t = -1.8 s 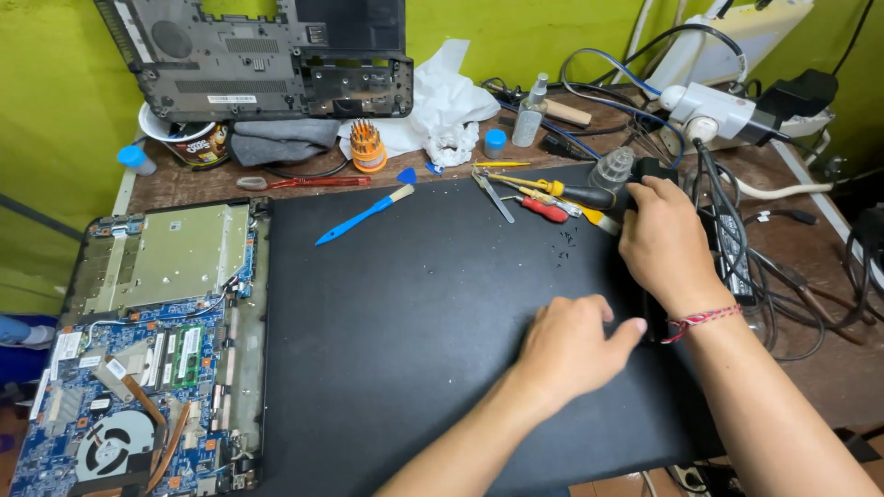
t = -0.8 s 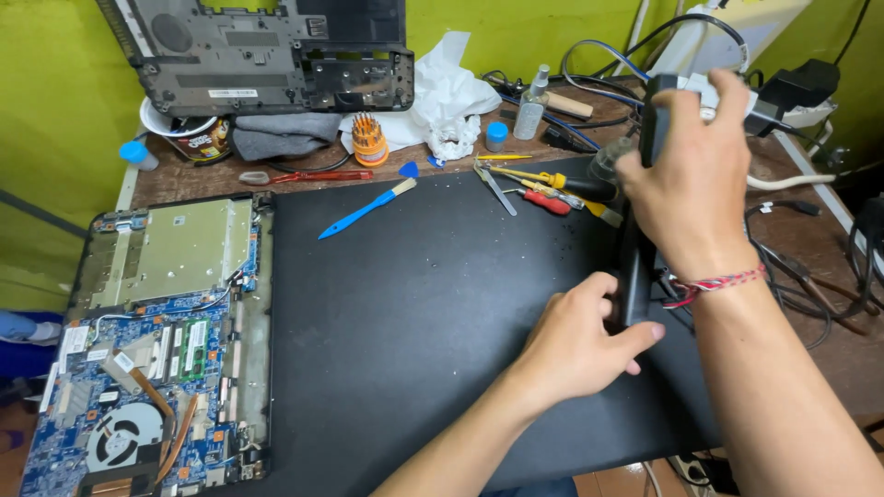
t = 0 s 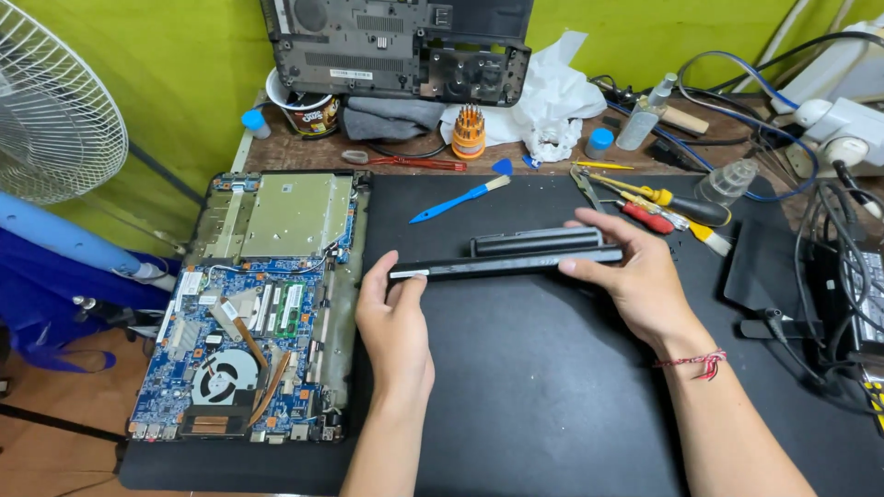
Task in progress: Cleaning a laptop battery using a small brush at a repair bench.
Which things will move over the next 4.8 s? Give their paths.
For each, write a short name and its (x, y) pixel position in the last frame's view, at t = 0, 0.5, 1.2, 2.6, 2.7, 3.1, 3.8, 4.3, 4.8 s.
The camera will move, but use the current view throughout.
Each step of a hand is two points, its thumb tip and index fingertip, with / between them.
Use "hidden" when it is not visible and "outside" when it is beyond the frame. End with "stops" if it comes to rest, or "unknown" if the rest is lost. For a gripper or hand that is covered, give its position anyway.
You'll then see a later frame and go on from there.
black laptop battery: (508, 257) (501, 275) (499, 271) (505, 268) (505, 270) (509, 274) (507, 288) (508, 286) (502, 280)
left hand: (424, 277)/(394, 250) (425, 281)/(393, 261) (450, 291)/(434, 262) (440, 299)/(411, 263) (440, 299)/(413, 265) (440, 300)/(414, 265) (447, 305)/(421, 271) (446, 304)/(426, 277) (442, 304)/(415, 270)
right hand: (563, 271)/(585, 210) (551, 299)/(552, 248) (544, 297)/(545, 252) (550, 294)/(553, 254) (552, 297)/(555, 257) (551, 299)/(554, 251) (546, 308)/(570, 286) (547, 303)/(568, 289) (550, 292)/(563, 274)

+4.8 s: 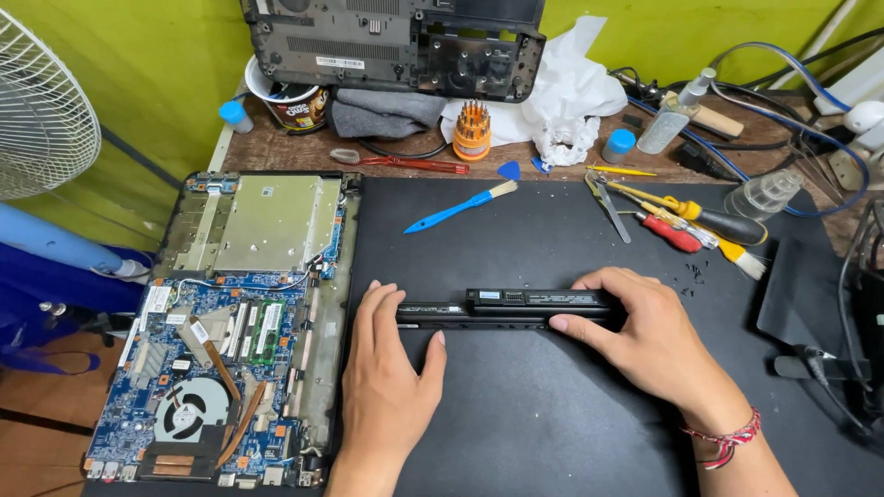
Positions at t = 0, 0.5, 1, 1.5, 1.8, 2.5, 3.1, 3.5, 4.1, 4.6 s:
black laptop battery: (503, 309) (502, 305) (510, 307) (499, 276) (456, 312) (456, 317) (449, 311) (451, 312) (476, 323) (494, 313)
small blue-handled brush: (460, 207) (460, 207) (460, 207) (460, 207) (460, 207) (460, 207) (460, 207) (479, 220) (604, 215) (648, 238)
left hand: (433, 335)/(403, 294) (431, 335)/(395, 291) (431, 333)/(385, 284) (481, 351)/(459, 288) (461, 338)/(462, 346) (429, 311)/(449, 278) (418, 308)/(436, 274) (419, 307)/(439, 280) (489, 280)/(502, 303) (512, 269)/(516, 237)
right hand: (557, 323)/(572, 301) (559, 315)/(566, 293) (577, 312)/(587, 306) (578, 298)/(583, 291) (519, 357)/(548, 346) (502, 338)/(494, 326) (496, 236)/(468, 211) (506, 230)/(506, 231) (584, 248)/(594, 219) (590, 257)/(612, 234)

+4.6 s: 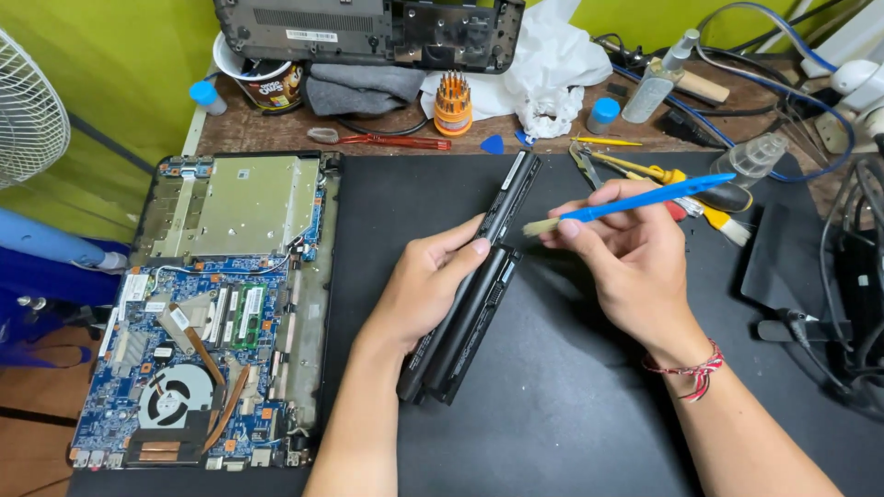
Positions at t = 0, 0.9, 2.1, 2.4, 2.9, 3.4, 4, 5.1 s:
black laptop battery: (474, 286) (459, 309) (452, 312) (451, 310) (457, 312) (449, 310) (452, 312) (459, 317)
small blue-handled brush: (628, 204) (566, 260) (576, 249) (567, 256) (579, 235) (560, 254) (578, 235) (616, 205)
left hand: (490, 240)/(495, 208) (470, 270)/(477, 236) (467, 269)/(473, 239) (466, 269)/(475, 237) (460, 271)/(461, 245) (450, 267)/(464, 282) (453, 266)/(465, 288) (473, 281)/(464, 307)
right hand: (570, 225)/(592, 201) (498, 257)/(524, 250) (513, 237)/(534, 236) (493, 270)/(513, 262) (513, 242)/(523, 231) (511, 270)/(507, 256) (536, 250)/(533, 238) (577, 192)/(583, 192)

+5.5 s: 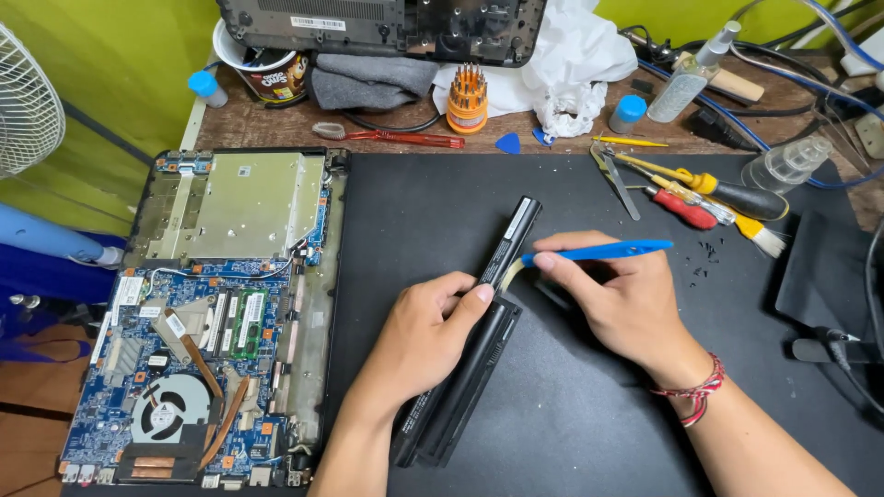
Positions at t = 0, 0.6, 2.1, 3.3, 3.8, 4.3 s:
small blue-handled brush: (587, 254) (595, 255) (593, 246) (592, 251) (582, 261) (639, 228)
right hand: (543, 254)/(538, 246) (549, 244)/(543, 238) (557, 233)/(548, 227) (560, 231)/(545, 231) (541, 252)/(530, 255) (607, 217)/(591, 212)

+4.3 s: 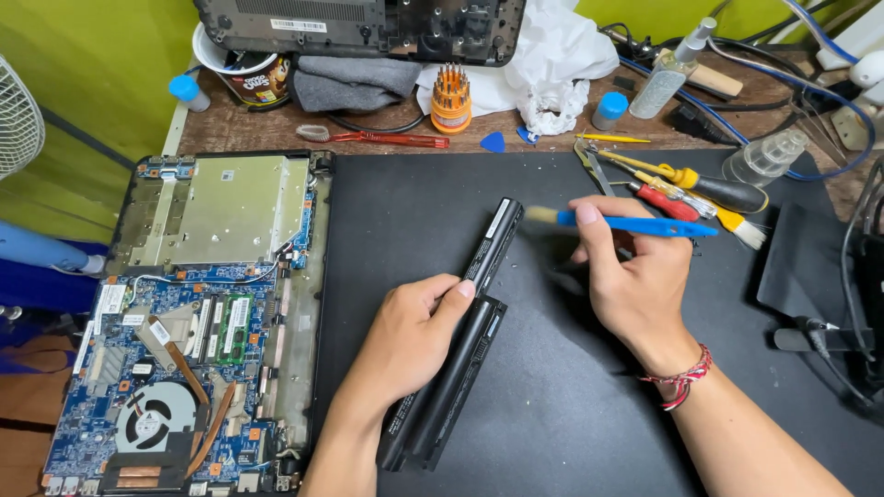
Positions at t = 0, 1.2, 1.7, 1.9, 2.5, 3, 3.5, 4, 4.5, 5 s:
black laptop battery: (457, 334) (458, 336) (457, 336) (459, 336) (458, 335) (454, 314) (451, 299) stops
small blue-handled brush: (622, 224) (619, 235) (586, 234) (624, 236) (576, 246) (619, 222) (570, 254) (563, 266) (576, 264) (582, 258)
left hand: (464, 290)/(472, 317) (468, 290)/(477, 315) (467, 292)/(476, 315) (466, 290)/(475, 318) (463, 290)/(472, 317) (454, 276)/(463, 283) (454, 267)/(449, 262) stops
right hand: (590, 213)/(574, 209) (582, 223)/(564, 221) (559, 213)/(543, 209) (586, 222)/(568, 221) (543, 222)/(526, 222) (587, 212)/(564, 213) (526, 262)/(518, 247) (516, 276)/(502, 270) (528, 264)/(512, 253) (530, 265)/(510, 267)

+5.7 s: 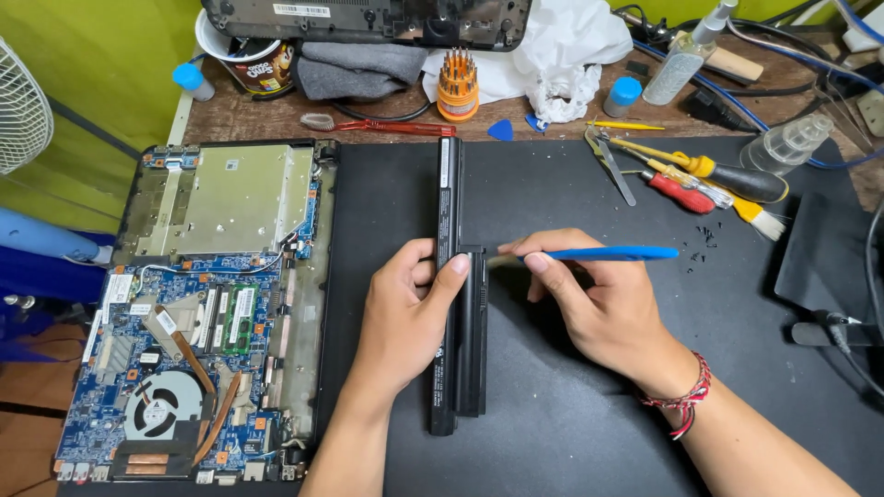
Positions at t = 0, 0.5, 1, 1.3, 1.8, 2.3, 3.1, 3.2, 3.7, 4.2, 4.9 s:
black laptop battery: (457, 290) (450, 284) (433, 272) (430, 269) (422, 265) (412, 261) (407, 261) (407, 260) (407, 261) (404, 261) (397, 259)
small blue-handled brush: (581, 255) (560, 268) (580, 273) (546, 307) (580, 273) (536, 321) (564, 308) (577, 302) (577, 300) (547, 323) (566, 303)
left hand: (462, 258)/(458, 252) (446, 250)/(448, 250) (426, 238)/(428, 228) (424, 237)/(424, 226) (406, 236)/(417, 233) (395, 235)/(403, 229) (385, 230)/(397, 227) (384, 228)/(398, 228) (386, 229)/(399, 231) (381, 228)/(397, 231) (371, 225)/(390, 236)
right hand: (536, 255)/(517, 255) (507, 282)/(490, 287) (528, 279)/(508, 279) (492, 311)/(475, 312) (529, 292)/(513, 285) (499, 350)/(509, 363) (521, 337)/(510, 350) (525, 322)/(508, 325) (524, 321)/(504, 319) (511, 354)/(508, 367) (524, 333)/(509, 345)

